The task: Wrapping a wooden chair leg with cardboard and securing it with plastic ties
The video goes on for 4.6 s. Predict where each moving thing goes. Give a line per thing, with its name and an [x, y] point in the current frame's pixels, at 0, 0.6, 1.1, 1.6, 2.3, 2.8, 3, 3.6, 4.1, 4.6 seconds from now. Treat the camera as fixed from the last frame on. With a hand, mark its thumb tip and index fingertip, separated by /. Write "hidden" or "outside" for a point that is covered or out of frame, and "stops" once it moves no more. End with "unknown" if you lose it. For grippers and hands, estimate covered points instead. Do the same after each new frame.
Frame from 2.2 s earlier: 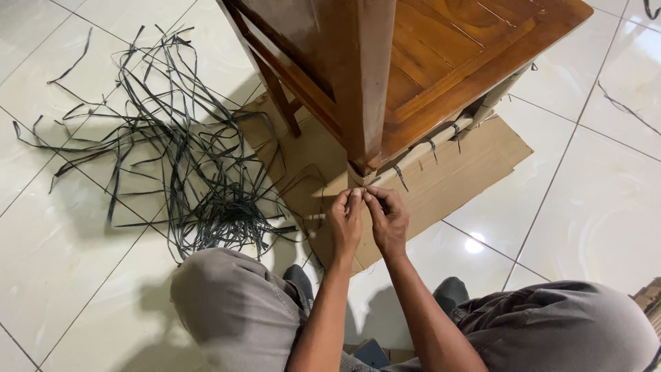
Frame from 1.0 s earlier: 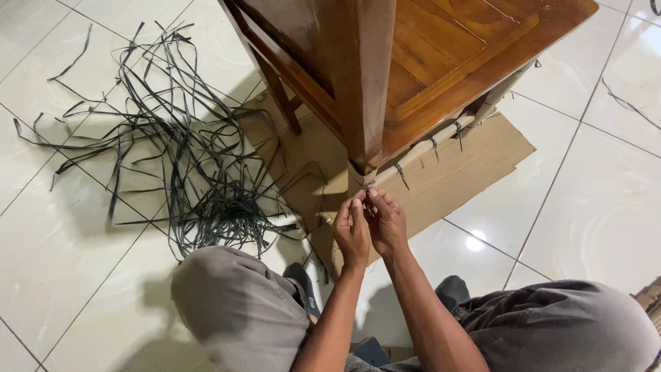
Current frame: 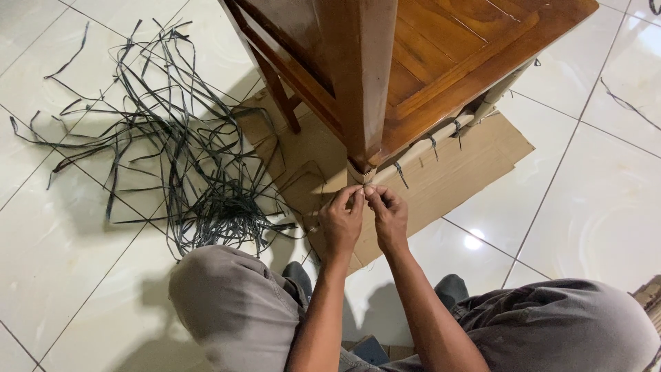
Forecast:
thin black plastic tie strip: hidden hidden hidden hidden hidden hidden hidden [348, 237] [332, 247] [328, 256]
left hand: [359, 192]/[363, 188] [353, 188]/[351, 187] [353, 187]/[348, 187] [366, 194]/[364, 191] [362, 192]/[363, 191] [363, 192]/[363, 191] [361, 198]/[360, 197] [358, 221]/[357, 218] [331, 242]/[327, 238] [292, 252]/[288, 247]
right hand: [364, 189]/[364, 194] [371, 190]/[372, 193] [373, 194]/[371, 202] [367, 201]/[367, 206] [358, 209]/[355, 213] [354, 216]/[351, 220] [357, 218]/[356, 222] [356, 241]/[356, 242] [336, 260]/[335, 256] [321, 274]/[321, 270]

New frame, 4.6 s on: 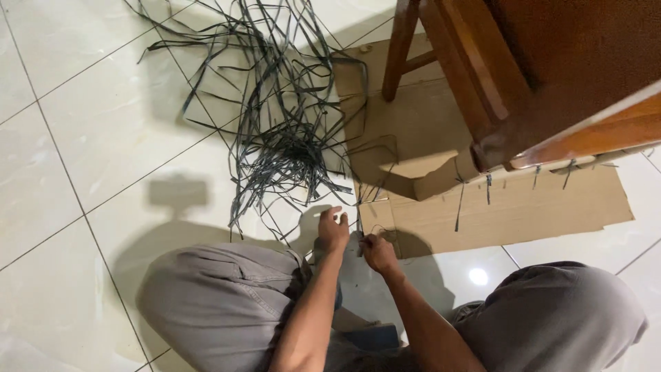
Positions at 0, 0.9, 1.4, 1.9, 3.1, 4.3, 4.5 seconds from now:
thin black plastic tie strip: [375, 231] [377, 233] [378, 232] [387, 216] [463, 212] [452, 217] [453, 217]
left hand: [344, 215]/[341, 209] [323, 194]/[321, 187] [329, 183]/[320, 174] [382, 198]/[383, 192] [460, 188]/[438, 175] [456, 180]/[436, 178] [440, 191]/[426, 169]
right hand: [363, 246]/[362, 242] [366, 245]/[369, 245] [371, 247]/[373, 245] [392, 224]/[388, 226] [469, 226]/[468, 221] [457, 223]/[456, 217] [456, 223]/[455, 218]

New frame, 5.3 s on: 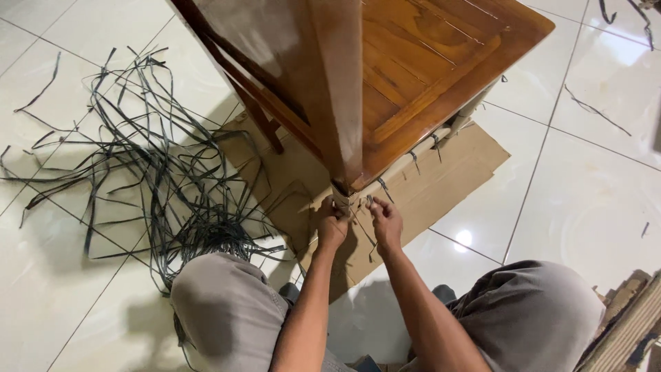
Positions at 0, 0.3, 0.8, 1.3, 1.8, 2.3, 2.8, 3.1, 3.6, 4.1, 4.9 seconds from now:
thin black plastic tie strip: [369, 203] [363, 191] [353, 199] [339, 201] [344, 208] [350, 215] [352, 223] [350, 226] [354, 223] [350, 226] [347, 222]
left hand: [347, 196]/[342, 205] [336, 197]/[335, 193] [332, 187]/[327, 180] [323, 200]/[320, 201] [318, 211]/[308, 222] [342, 217]/[340, 218] [348, 220]/[347, 220] [349, 220]/[348, 220] [351, 222]/[349, 222] [347, 239]/[351, 229] [352, 226]/[353, 225]
right hand: [373, 205]/[375, 199] [362, 193]/[358, 188] [356, 197]/[349, 190] [360, 204]/[360, 201] [365, 212]/[365, 212] [362, 218]/[362, 222] [353, 227]/[352, 229] [347, 237]/[345, 240] [356, 226]/[356, 225] [348, 216]/[352, 220] [349, 213]/[349, 219]

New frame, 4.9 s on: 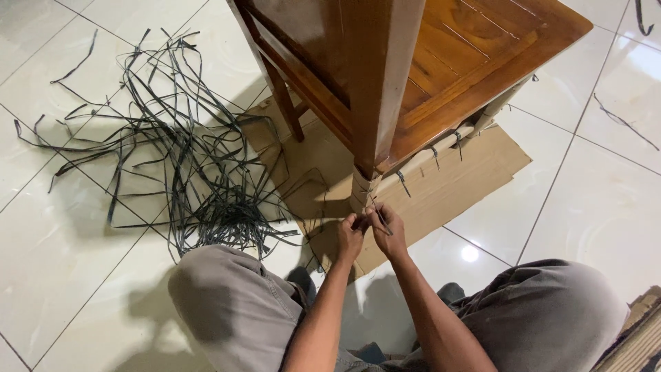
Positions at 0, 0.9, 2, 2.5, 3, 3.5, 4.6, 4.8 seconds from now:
left hand: [368, 222]/[369, 222] [361, 213]/[364, 212] [362, 208]/[360, 212] [361, 203]/[359, 206] [357, 204]/[357, 206] [363, 206]/[360, 208] [362, 216]/[364, 213] [363, 213]/[364, 212]

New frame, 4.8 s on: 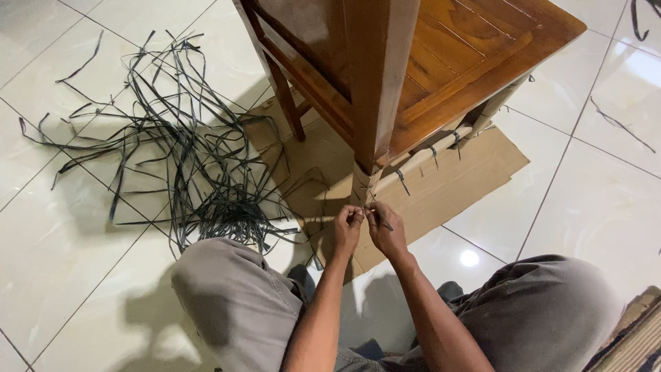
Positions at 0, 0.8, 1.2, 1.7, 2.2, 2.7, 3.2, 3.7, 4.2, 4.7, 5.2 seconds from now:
left hand: [361, 213]/[362, 212] [346, 201]/[348, 201] [346, 197]/[348, 195] [349, 207]/[356, 200] [347, 213]/[359, 204] [350, 217]/[360, 213] [350, 216]/[356, 214] [346, 214]/[354, 213] [359, 204]/[355, 214] [354, 205]/[355, 208] [357, 204]/[358, 206]
right hand: [368, 211]/[367, 209] [377, 202]/[381, 207] [376, 202]/[380, 208] [376, 207]/[378, 211] [371, 212]/[368, 207] [367, 212]/[362, 205] [363, 216]/[358, 208] [361, 211]/[360, 208] [361, 210]/[361, 210] [363, 207]/[364, 208] [365, 204]/[367, 202]

